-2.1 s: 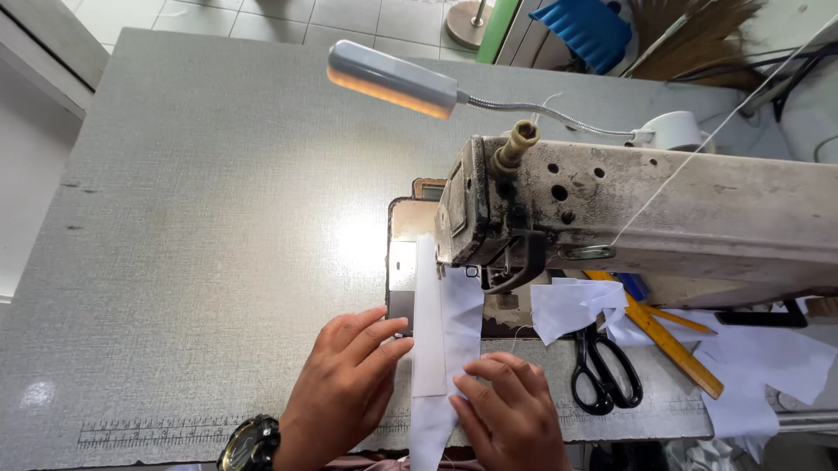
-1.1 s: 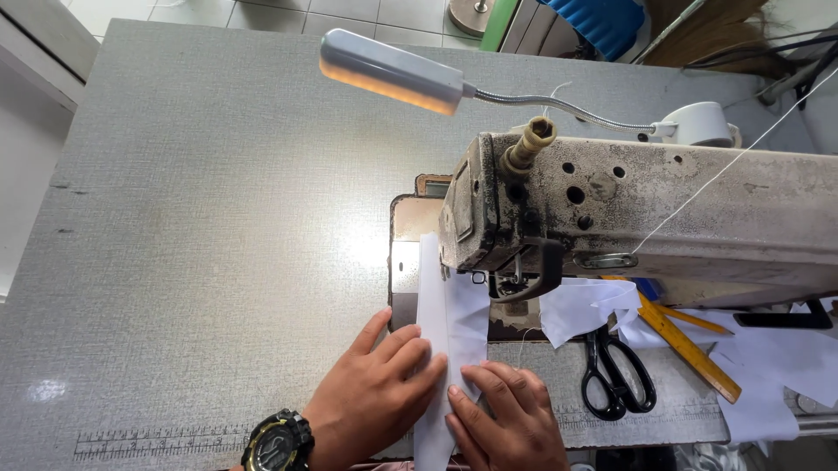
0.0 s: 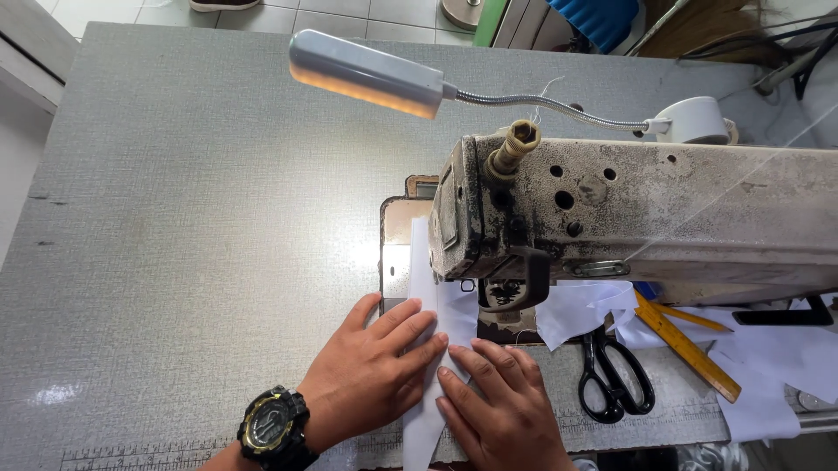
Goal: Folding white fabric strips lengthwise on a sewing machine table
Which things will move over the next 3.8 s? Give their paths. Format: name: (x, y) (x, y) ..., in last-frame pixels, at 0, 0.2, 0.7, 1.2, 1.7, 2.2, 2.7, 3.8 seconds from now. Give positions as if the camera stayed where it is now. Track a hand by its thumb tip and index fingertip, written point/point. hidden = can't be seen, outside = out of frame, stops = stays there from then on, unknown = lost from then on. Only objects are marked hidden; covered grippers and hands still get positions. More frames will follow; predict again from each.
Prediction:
white fabric piece with tapered end: (443, 332) (441, 329) (434, 321) (433, 313) (435, 313) (432, 302) (426, 277) (424, 239)
translucent white template strip: (422, 293) (421, 288) (417, 274) (418, 280) (420, 278) (415, 268) (415, 241) (416, 208)
left hand: (431, 370)/(444, 340) (428, 360)/(442, 335) (423, 348)/(439, 317) (423, 437)/(423, 422) (428, 379)/(432, 355) (421, 368)/(426, 341) (419, 337)/(425, 310) (415, 297)/(427, 270)
right hand: (441, 398)/(441, 377) (441, 391)/(440, 370) (443, 371)/(441, 354) (437, 378)/(437, 357) (439, 376)/(439, 355) (436, 360)/(436, 343) (433, 332)/(434, 309) (726, 340)/(756, 308)

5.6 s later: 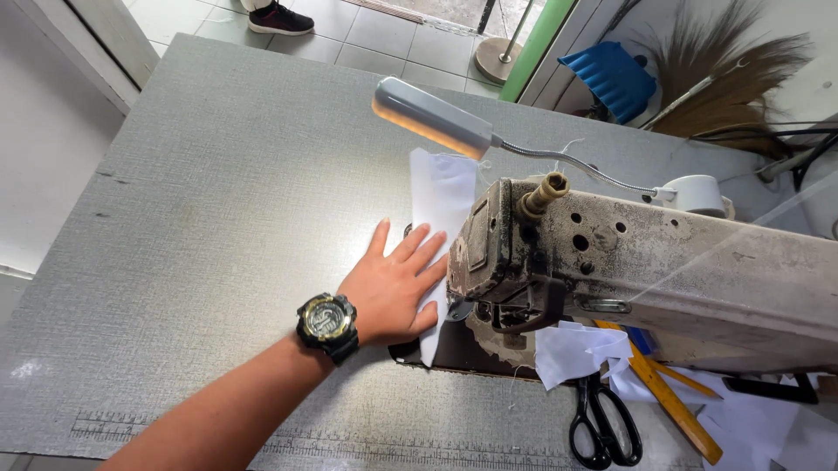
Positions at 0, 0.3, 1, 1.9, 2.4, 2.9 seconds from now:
white fabric piece with tapered end: (439, 235) (399, 223) (219, 201) (302, 313) (302, 348) (310, 329)
translucent white template strip: (423, 220) (366, 217) (185, 215) (258, 322) (278, 377) (578, 386)
left hand: (439, 308)/(449, 258) (432, 299)/(419, 237) (323, 249)/(281, 201) (326, 405)/(304, 353) (324, 450)/(327, 438) (342, 405)/(346, 370)
right hand: (776, 376)/(784, 357) (749, 360)/(753, 340) (796, 449)/(795, 415) unknown

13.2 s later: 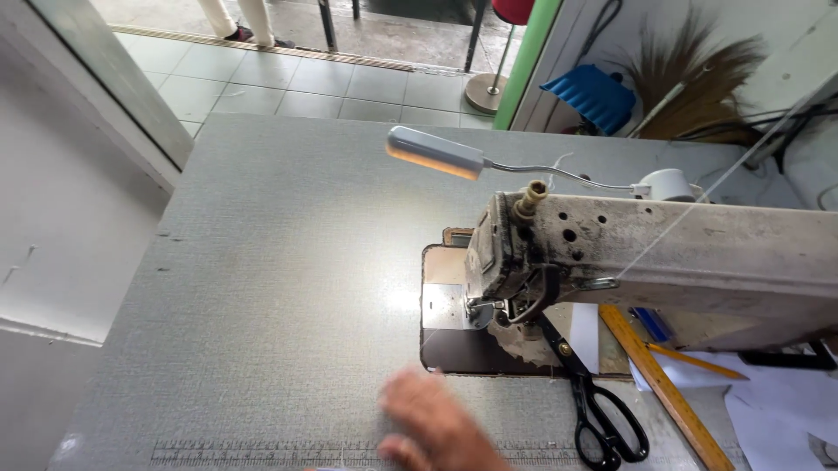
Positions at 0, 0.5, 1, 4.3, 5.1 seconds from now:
white fabric piece with tapered end: hidden (460, 462) (419, 452) (481, 459) (482, 459)
right hand: (383, 451)/(380, 401) (453, 462)/(439, 415) (558, 408)/(558, 398) outside/(494, 460) (490, 455)/(482, 459)

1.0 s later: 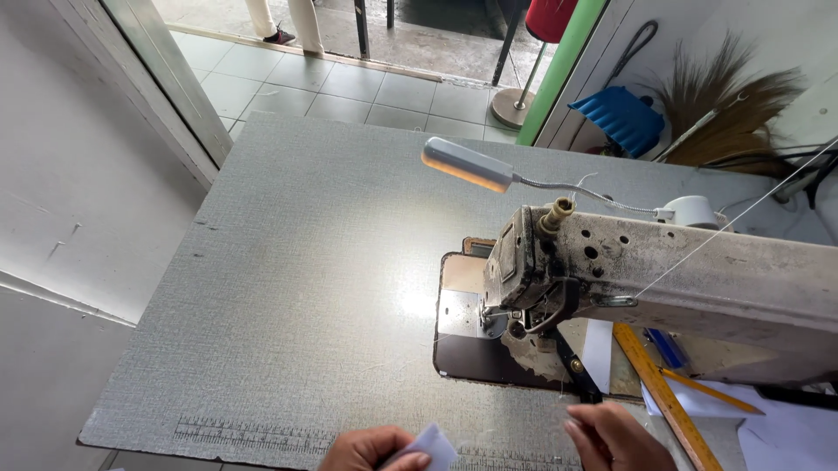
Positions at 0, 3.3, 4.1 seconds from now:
white fabric piece with tapered end: (426, 453) (487, 464) (488, 464)
left hand: (428, 457)/(423, 463) outside (484, 464)/(472, 443)
right hand: (566, 424)/(567, 414) outside/(500, 467) (496, 462)/(488, 465)

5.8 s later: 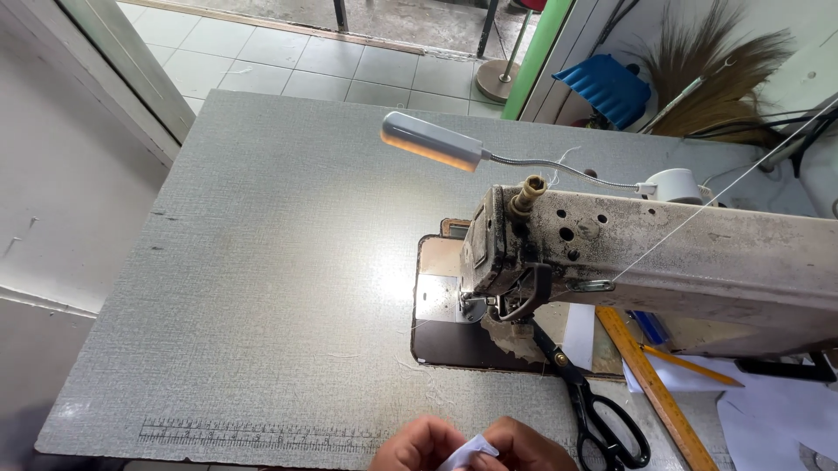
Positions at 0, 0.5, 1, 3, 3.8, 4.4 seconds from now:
white fabric piece with tapered end: (467, 455) (469, 455) (470, 454) (393, 401) (380, 356) (392, 358)
right hand: (469, 457)/outside (471, 459)/(481, 469) (470, 448)/(478, 465) (421, 434)/(445, 447) (440, 426)/(427, 396) (473, 446)/(461, 424)

